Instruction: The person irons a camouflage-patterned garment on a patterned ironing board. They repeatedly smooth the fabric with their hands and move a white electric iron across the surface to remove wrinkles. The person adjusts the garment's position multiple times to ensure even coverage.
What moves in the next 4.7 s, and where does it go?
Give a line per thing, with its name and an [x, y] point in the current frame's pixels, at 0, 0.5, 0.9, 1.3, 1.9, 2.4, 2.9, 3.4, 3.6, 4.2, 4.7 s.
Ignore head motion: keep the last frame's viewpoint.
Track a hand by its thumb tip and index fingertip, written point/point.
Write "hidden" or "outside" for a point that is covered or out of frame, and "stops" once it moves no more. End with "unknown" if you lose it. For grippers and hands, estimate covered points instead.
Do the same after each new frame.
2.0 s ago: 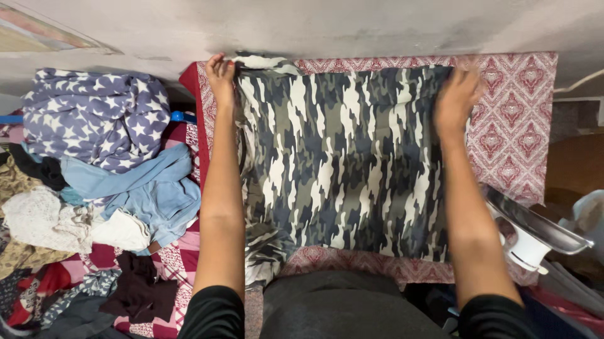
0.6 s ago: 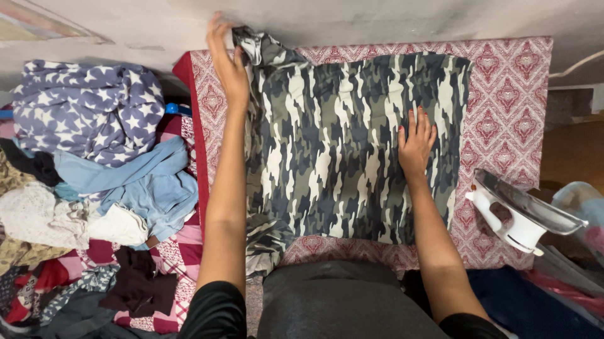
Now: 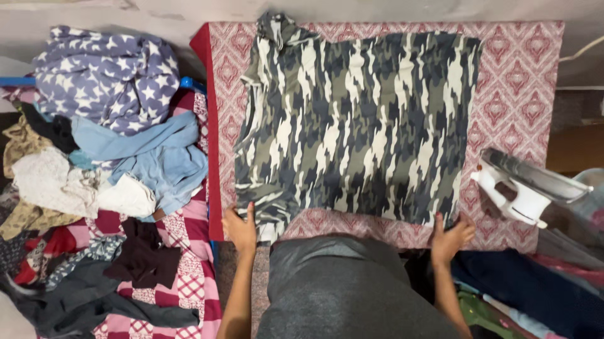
camouflage T-shirt: [357, 127] [355, 139] [353, 142] [360, 143] [367, 138] [360, 134] [367, 133] [362, 126] [358, 125] [363, 133] [368, 129]
left hand: [251, 205]/[234, 205] [241, 214]/[231, 216] [243, 198]/[225, 193] [293, 125]/[281, 106] [287, 44]/[259, 38] [250, 31]/[241, 28] [285, 65]/[277, 48] [276, 39]/[262, 19] [303, 70]/[291, 47] [305, 65]/[301, 58] [302, 59]/[299, 55]
right hand: [437, 213]/[461, 210] [470, 216]/[479, 222] [462, 206]/[473, 198] [330, 146]/[332, 125] [470, 44]/[476, 54] [475, 47]/[493, 44] [468, 46]/[489, 30] [434, 57]/[460, 42] [388, 74]/[402, 50] [473, 56]/[484, 52] [494, 44]/[500, 41]

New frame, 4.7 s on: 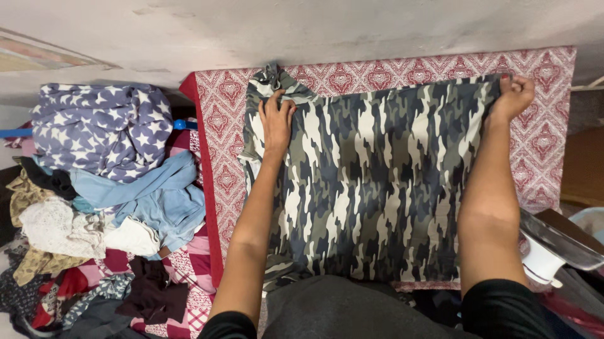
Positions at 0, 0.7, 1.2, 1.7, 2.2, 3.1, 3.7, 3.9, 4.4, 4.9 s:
camouflage T-shirt: [370, 182] [371, 184] [366, 188] [363, 193] stops
white electric iron: [553, 249] [553, 249] [553, 249] [553, 249] [542, 241] [314, 239] [294, 219] [304, 234] [284, 190] [272, 184]
left hand: [294, 108]/[290, 103] [362, 281]/[377, 263] [366, 281]/[385, 275] [368, 282]/[389, 280] [392, 299]/[417, 300] [282, 243]/[269, 224] [242, 177]/[228, 168] [251, 144]/[236, 137] [236, 151]/[225, 142] [259, 212]/[250, 196]
right hand: [506, 74]/[514, 71] [510, 72]/[525, 65] [408, 148]/[428, 127] [439, 238]/[464, 228] [511, 228]/[529, 223] [305, 212]/[316, 197] [286, 196]/[293, 180] [295, 213]/[306, 193] [274, 175]/[291, 163] [262, 167]/[277, 151]

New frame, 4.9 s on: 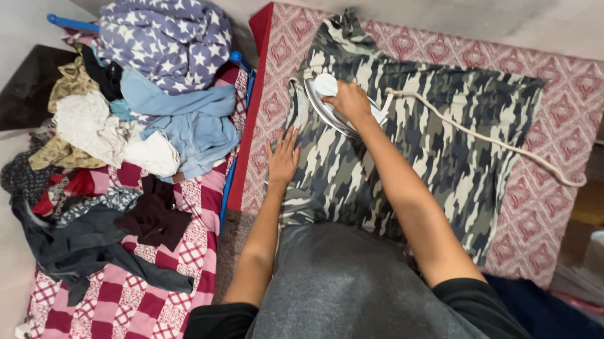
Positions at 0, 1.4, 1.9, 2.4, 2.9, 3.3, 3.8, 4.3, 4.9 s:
white electric iron: [342, 105] [337, 167] [315, 159] [354, 173] [351, 161] [362, 195] [377, 142] [385, 198] [417, 105]
left hand: [299, 149]/[296, 130] [275, 139]/[270, 136] [274, 135]/[268, 133] [292, 152]/[294, 138] [295, 158]/[296, 138] [295, 158]/[296, 139] [321, 163]/[317, 143] stops
right hand: [322, 101]/[339, 92] [328, 170]/[330, 159] [299, 168]/[309, 152] [344, 172]/[350, 157] [336, 163]/[343, 150] [356, 196]/[356, 180] [359, 141]/[376, 124] [375, 199]/[382, 185] [395, 91]/[419, 82]

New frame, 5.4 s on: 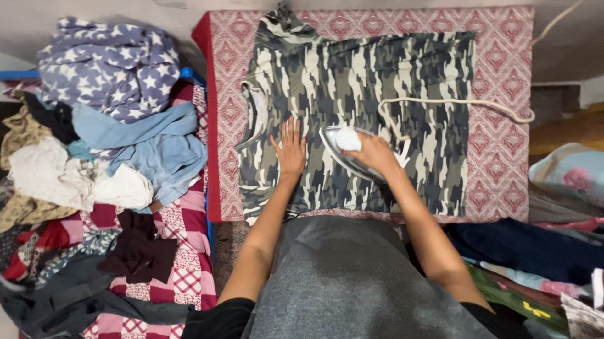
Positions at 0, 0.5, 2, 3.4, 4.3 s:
white electric iron: [361, 153] [353, 100] [384, 110] [385, 97] [379, 169]
left hand: [303, 139]/[297, 121] [303, 138]/[296, 118] [302, 136]/[296, 116] [301, 136]/[294, 117] [325, 148]/[320, 129]
right hand: [342, 153]/[352, 133] [332, 91]/[351, 85] [367, 96]/[388, 93] [364, 96]/[386, 80] [363, 169]/[378, 157]

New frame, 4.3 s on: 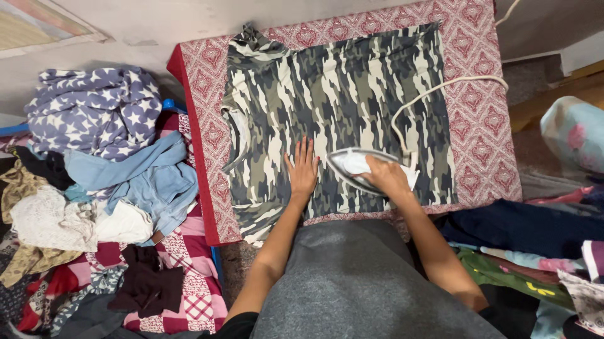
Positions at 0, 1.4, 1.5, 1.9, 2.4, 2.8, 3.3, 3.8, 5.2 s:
white electric iron: [372, 171] [424, 114] [428, 98] [433, 122] [436, 152] [439, 106] [413, 166] [395, 177] [438, 161]
left hand: [316, 157]/[308, 139] [330, 155]/[322, 135] [330, 155]/[322, 135] [331, 154]/[323, 134] [382, 214]/[395, 203] [404, 209]/[407, 203] [387, 230]/[399, 221] [277, 192]/[270, 172] [269, 194]/[262, 175]
right hand: [357, 173]/[370, 159] [413, 100]/[438, 99] [417, 81]/[441, 82] [424, 105]/[447, 109] [428, 133]/[454, 137] [430, 93]/[452, 90] [395, 175]/[408, 153] [369, 179]/[381, 159] [418, 149]/[443, 138]

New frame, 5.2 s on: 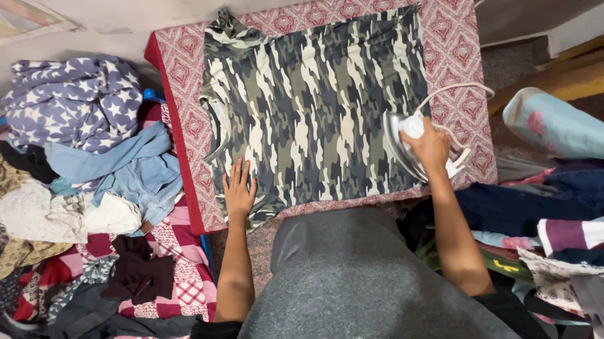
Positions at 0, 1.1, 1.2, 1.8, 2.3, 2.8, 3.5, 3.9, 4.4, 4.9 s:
white electric iron: [419, 145] [397, 139] [402, 117] [408, 98] [384, 138] [373, 57] [376, 124] [360, 81] [353, 43] [347, 97]
left hand: [255, 181]/[248, 162] [337, 167]/[335, 144] [345, 171]/[348, 149] [345, 171]/[352, 150] [346, 172]/[353, 150] [345, 168]/[352, 147] [319, 113]/[317, 96] [301, 57]/[296, 33] [297, 88]/[289, 68] [296, 93]/[286, 73]
right hand: [400, 134]/[424, 122] [383, 122]/[410, 116] [389, 99]/[416, 94] [395, 79]/[423, 71] [366, 121]/[390, 112] [358, 40]/[384, 30] [357, 110]/[380, 100] [341, 65]/[366, 54] [335, 25]/[360, 12] [327, 87]/[348, 69]

